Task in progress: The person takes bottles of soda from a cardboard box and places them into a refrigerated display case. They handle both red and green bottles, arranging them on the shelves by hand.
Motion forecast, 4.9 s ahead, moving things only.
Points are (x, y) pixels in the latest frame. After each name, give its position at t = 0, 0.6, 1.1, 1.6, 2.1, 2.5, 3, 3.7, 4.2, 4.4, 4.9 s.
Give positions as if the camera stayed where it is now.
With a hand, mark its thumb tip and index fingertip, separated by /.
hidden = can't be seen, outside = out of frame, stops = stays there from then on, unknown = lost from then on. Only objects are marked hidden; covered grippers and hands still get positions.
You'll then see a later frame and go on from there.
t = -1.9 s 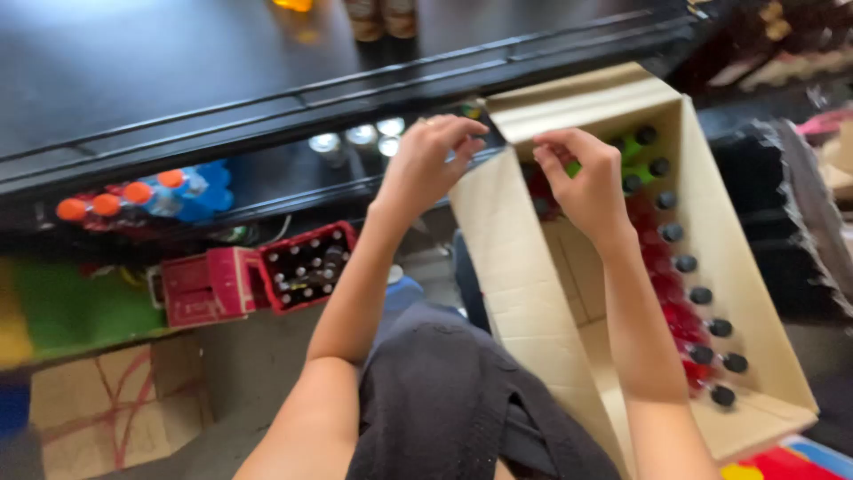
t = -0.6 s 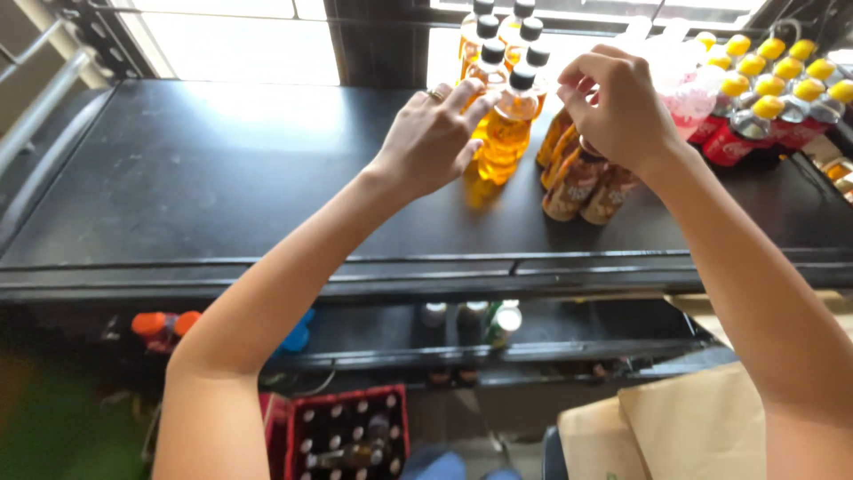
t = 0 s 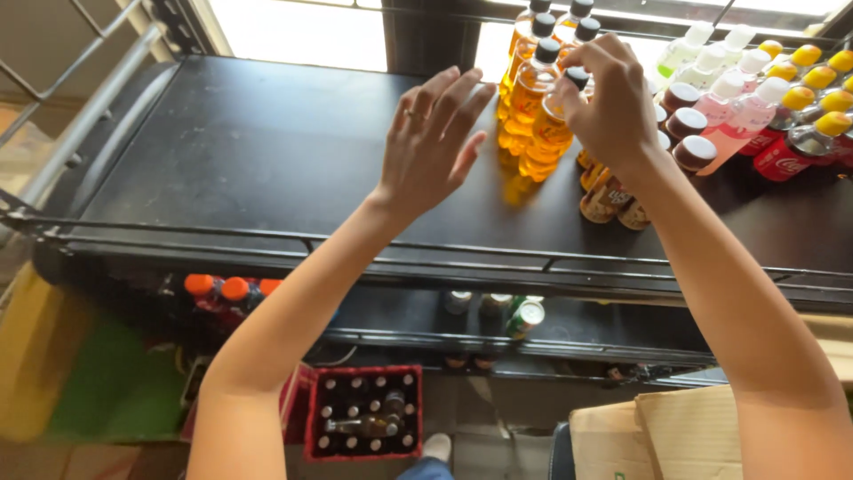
purple Gatorade bottle with orange cap: (239, 300) (239, 300) (239, 300) (239, 300) (239, 300) (239, 300) (239, 300) (239, 300) (233, 294) (231, 292) (220, 313)
left hand: (479, 136)/(488, 84) (429, 179)/(412, 174) (75, 292)/(59, 359) (137, 308)/(134, 296) (247, 294)/(247, 265) (276, 287)/(277, 275) (258, 300)/(262, 279) (244, 292)/(250, 273) (219, 296)/(219, 278) (215, 284)/(209, 266) (243, 297)/(236, 290)
right hand: (561, 80)/(567, 68) (522, 132)/(528, 127) (385, 215)/(401, 225) (257, 312)/(251, 289) (290, 301)/(292, 271) (322, 302)/(319, 277) (329, 291)/(325, 282) (315, 292)/(325, 281) (218, 309)/(206, 277) (219, 302)/(209, 263) (213, 316)/(195, 292)

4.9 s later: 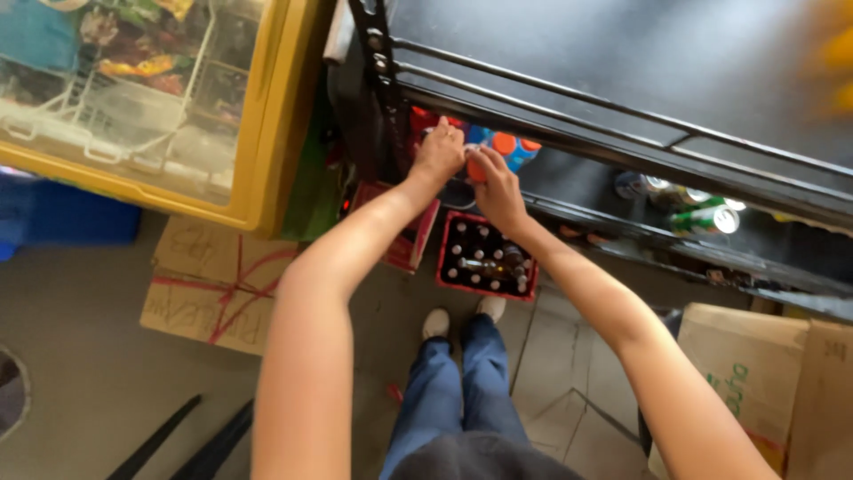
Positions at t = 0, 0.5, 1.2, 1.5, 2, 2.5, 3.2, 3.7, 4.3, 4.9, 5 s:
red Gatorade bottle with orange cap: (429, 147) (465, 286) outside outside outside outside outside outside outside outside outside
purple Gatorade bottle with orange cap: (473, 173) (541, 279) outside outside outside outside outside outside outside outside outside
left hand: (462, 150)/(453, 140) (473, 259)/(486, 235) outside outside outside outside outside outside outside outside outside
right hand: (478, 178)/(471, 151) (546, 285)/(566, 260) outside outside outside outside outside outside outside outside outside

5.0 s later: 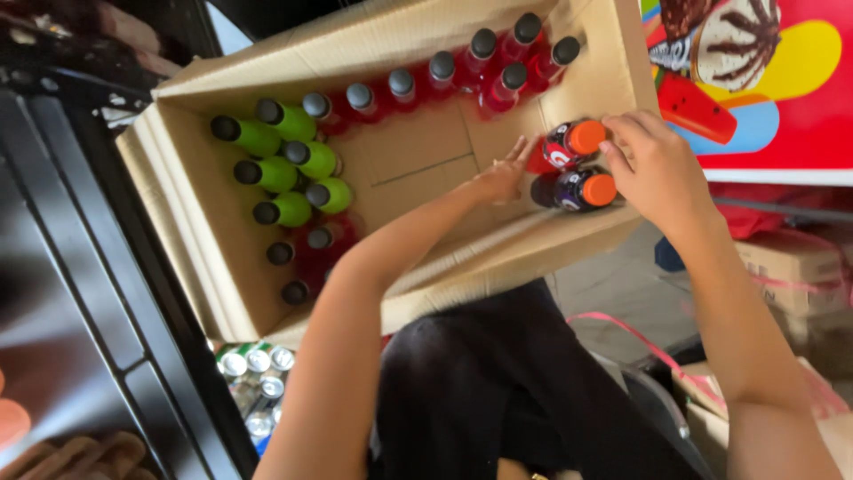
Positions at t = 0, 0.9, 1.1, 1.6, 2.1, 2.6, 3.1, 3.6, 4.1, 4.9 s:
left hand: (514, 196)/(534, 131) (437, 392)/(433, 399) outside outside outside outside outside outside outside outside
right hand: (606, 148)/(606, 125) (520, 292)/(510, 288) (481, 374)/(470, 376) outside outside outside outside outside outside outside

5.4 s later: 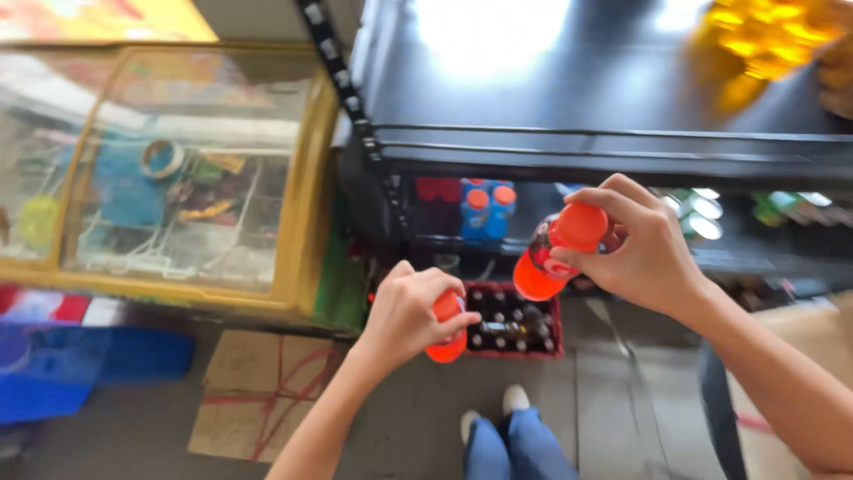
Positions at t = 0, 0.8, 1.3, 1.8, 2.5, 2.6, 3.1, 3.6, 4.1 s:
red Gatorade bottle with orange cap: (446, 329) outside outside outside outside outside outside outside outside
red Gatorade bottle with orange cap: (554, 253) outside outside outside outside outside outside stops
left hand: (475, 323)/(456, 297) outside outside outside outside outside outside outside outside
right hand: (560, 256)/(572, 205) outside outside outside outside outside outside outside outside

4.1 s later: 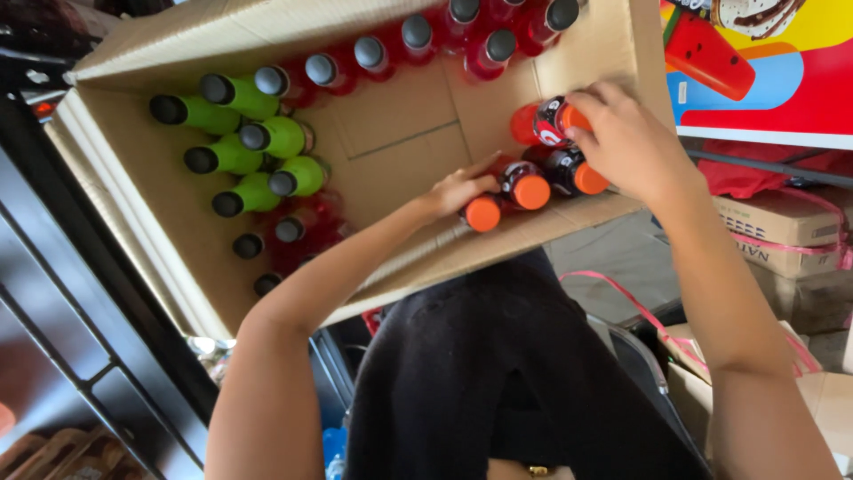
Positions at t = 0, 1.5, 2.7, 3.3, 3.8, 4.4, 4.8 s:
red Gatorade bottle with orange cap: (548, 121) (573, 123) (573, 123) (573, 123) (573, 123) hidden hidden
red Gatorade bottle with orange cap: (477, 207) (510, 139) (514, 138) (526, 150) (526, 150) hidden hidden
red Gatorade bottle with orange cap: (520, 183) (521, 188) (536, 196) (536, 196) hidden hidden hidden
left hand: (496, 188)/(497, 157) (523, 160)/(532, 120) (487, 121)/(543, 134) (469, 222)/(459, 226) (489, 416)/(481, 418) outside outside
right hand: (573, 132)/(571, 95) (533, 216)/(527, 187) (578, 166)/(578, 132) (642, 164)/(636, 144) (538, 339)/(525, 339) outside outside

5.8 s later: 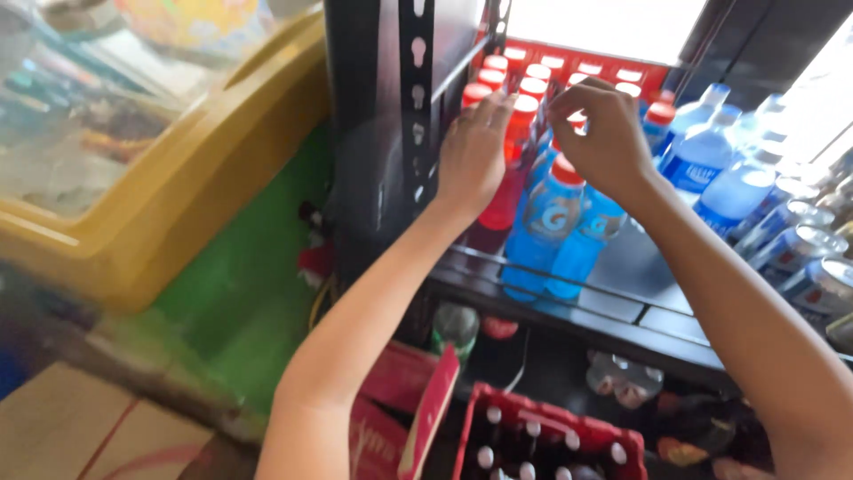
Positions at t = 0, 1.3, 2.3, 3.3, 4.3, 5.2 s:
red Gatorade bottle with orange cap: (469, 127) (466, 163) outside hidden hidden hidden
red Gatorade bottle with orange cap: (509, 163) (524, 143) outside hidden hidden hidden
left hand: (491, 129)/(508, 96) (503, 148)/(498, 119) outside unknown
right hand: (553, 119)/(551, 112) (544, 136)/(532, 91) outside unknown

